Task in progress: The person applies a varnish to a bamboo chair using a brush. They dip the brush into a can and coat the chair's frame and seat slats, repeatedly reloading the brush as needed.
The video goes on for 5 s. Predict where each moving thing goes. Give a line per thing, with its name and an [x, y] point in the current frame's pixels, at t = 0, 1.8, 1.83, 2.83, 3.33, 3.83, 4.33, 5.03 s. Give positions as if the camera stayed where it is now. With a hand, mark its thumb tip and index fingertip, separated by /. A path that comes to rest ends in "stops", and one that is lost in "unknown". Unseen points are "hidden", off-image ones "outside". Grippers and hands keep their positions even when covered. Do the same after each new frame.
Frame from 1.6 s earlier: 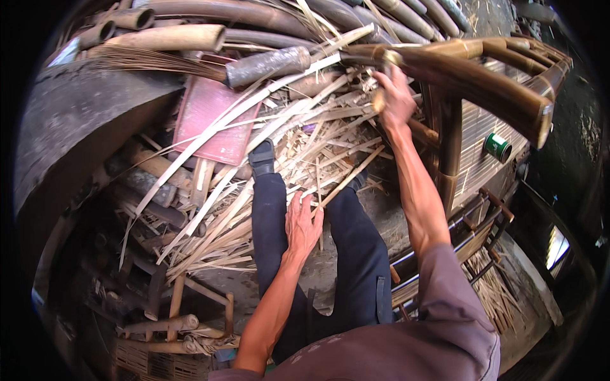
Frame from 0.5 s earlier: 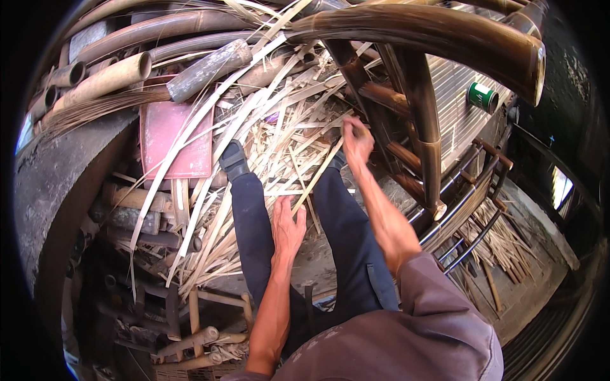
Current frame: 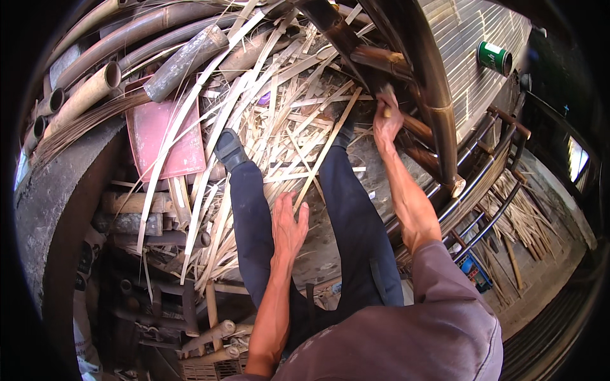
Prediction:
wooden-handled paintbrush: [388, 103] [386, 141] [380, 147] [381, 113] [393, 88] [348, 68] [303, 8] [453, 141]
left hand: [304, 204]/[294, 192] [311, 223]/[304, 211] [311, 222]/[304, 210] [317, 218]/[308, 206] [315, 213]/[305, 202] [312, 211]/[302, 199] [307, 201]/[297, 190] [308, 199]/[299, 189]
right hand: [381, 99]/[379, 93] [385, 140]/[388, 133] [387, 143]/[388, 136] [385, 103]/[387, 98] [413, 108]/[411, 102] [348, 70]/[346, 61] [314, 9]/outside [454, 152]/[442, 143]

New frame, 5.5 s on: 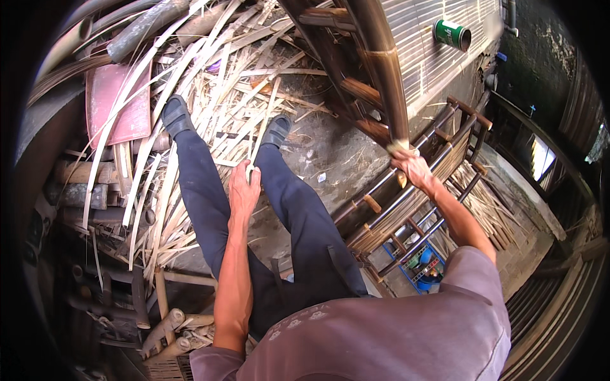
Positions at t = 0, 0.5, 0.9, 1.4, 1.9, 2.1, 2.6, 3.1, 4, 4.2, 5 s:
wooden-handled paintbrush: [403, 156] [437, 160] [415, 176] [418, 172] [430, 159] [418, 164] [422, 155] [404, 128] [462, 39] [452, 33] [471, 47]
left hand: [254, 171]/[246, 163] [244, 181]/[235, 172] [235, 181]/[225, 170] [190, 248]/[178, 243] [203, 254]/[189, 247] [194, 259]/[183, 254] [215, 234]/[202, 228] [246, 215]/[232, 212] [336, 222]/[330, 223] [345, 221]/[339, 221] [342, 226]/[337, 226]
right hand: [400, 160]/[392, 156] [430, 157]/[428, 153] [413, 171]/[412, 165] [414, 170]/[410, 165] [426, 153]/[424, 149] [417, 159]/[415, 155] [423, 152]/[420, 148] [406, 130]/[402, 130] [461, 38]/[459, 30] [449, 32]/[448, 23] [469, 44]/[466, 38]

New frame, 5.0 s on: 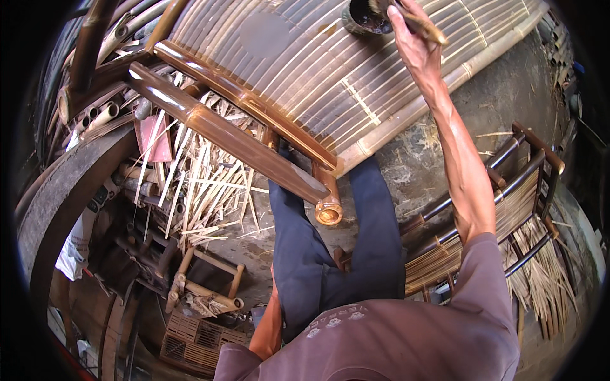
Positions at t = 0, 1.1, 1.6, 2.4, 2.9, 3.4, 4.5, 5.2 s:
wooden-handled paintbrush: [408, 19] [483, 88] [457, 71] [367, 145] [369, 172] [349, 187] [350, 177] [283, 126]
left hand: [282, 261]/[284, 259] [265, 252]/[268, 250] [269, 244]/[271, 242] [253, 244]/[257, 241] [239, 235]/[244, 232] [231, 230]/[236, 228] [256, 242]/[264, 238] [265, 246]/[275, 242]
right hand: [394, 14]/[392, 7] [469, 84]/[461, 78] [444, 81]/[443, 79] [370, 141]/[368, 132] [357, 173]/[356, 167] [347, 182]/[345, 180] [343, 186]/[338, 182] [278, 135]/[274, 133]

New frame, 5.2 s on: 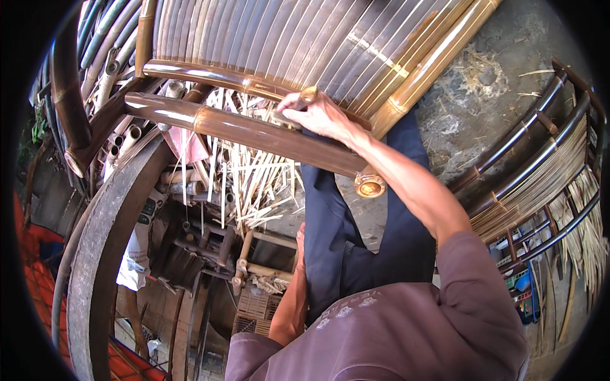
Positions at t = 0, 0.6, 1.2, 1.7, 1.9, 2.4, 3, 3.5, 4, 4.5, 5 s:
wooden-handled paintbrush: [295, 105] [317, 114] [269, 100] [163, 76] [181, 88] [170, 73] [187, 103] [324, 126] [375, 147] [328, 179] [224, 154]
left hand: [313, 227]/[324, 220] [315, 231]/[325, 224] [313, 233]/[324, 226] [330, 238]/[325, 225] [335, 236]/[332, 225] [332, 235]/[329, 224] [317, 232]/[329, 227] [318, 230]/[333, 226] [317, 229]/[330, 227] [322, 229]/[325, 226] [296, 208]/[278, 202]
right hand: [292, 115]/[289, 114] [299, 117]/[293, 115] [251, 109]/[241, 106] [160, 94]/[156, 90] [170, 105]/[168, 106] [157, 90]/[153, 90] [187, 115]/[184, 115] [319, 137]/[305, 134] [364, 153]/[353, 144] [312, 185]/[301, 173] [227, 150]/[227, 150]

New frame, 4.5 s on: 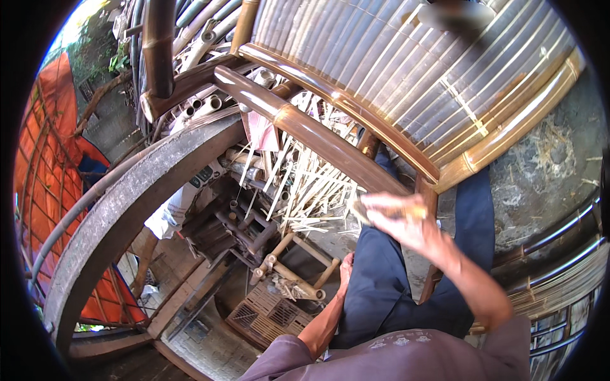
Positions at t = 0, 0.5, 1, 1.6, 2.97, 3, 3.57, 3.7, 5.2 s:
wooden-handled paintbrush: [389, 211] [297, 148] [268, 81] hidden [406, 147] [401, 145] [436, 174] [417, 162] [314, 119]
left hand: [359, 255]/[363, 253] [344, 226]/[331, 213] [327, 211]/[316, 192] [327, 213]/[317, 195] [353, 222]/[345, 205] [354, 222]/[346, 205] [359, 227]/[350, 209] [359, 227]/[350, 209] [372, 216]/[359, 202]
right hand: [372, 210]/[366, 195] [302, 145]/[302, 145] [268, 84]/[263, 75] [292, 95]/[286, 85] [393, 156]/[396, 146] [388, 150]/[391, 140] [428, 183]/[429, 175] [415, 175]/[416, 166] [320, 122]/[299, 114]

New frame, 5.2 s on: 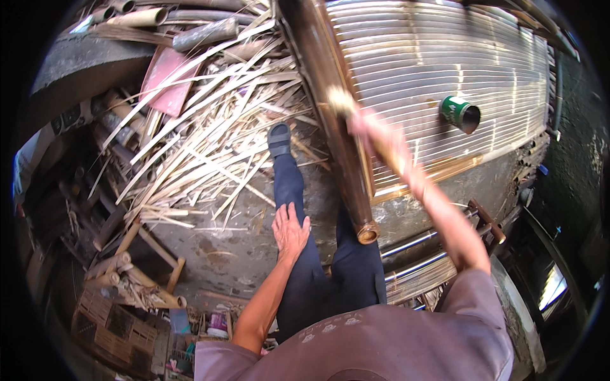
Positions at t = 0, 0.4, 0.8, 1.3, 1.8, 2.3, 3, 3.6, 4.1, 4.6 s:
wooden-handled paintbrush: [367, 129] [419, 210] [484, 182] [478, 123] [467, 124] [477, 134] [479, 101] [424, 17] [455, 19] [385, 34]
left hand: [307, 219]/[291, 203] [314, 219]/[298, 205] [316, 206]/[298, 194] [317, 182]/[299, 165] [317, 187]/[302, 168] [309, 182]/[298, 166] [305, 177]/[296, 162] stops
right hand: [364, 132]/[355, 115] [416, 206]/[412, 202] [484, 178]/[485, 168] [476, 119]/[477, 112] [465, 119]/[468, 112] [474, 131]/[481, 122] [492, 106]/[479, 95] [423, 14]/[415, 10] [452, 14]/[445, 10] [405, 27]/[402, 22]

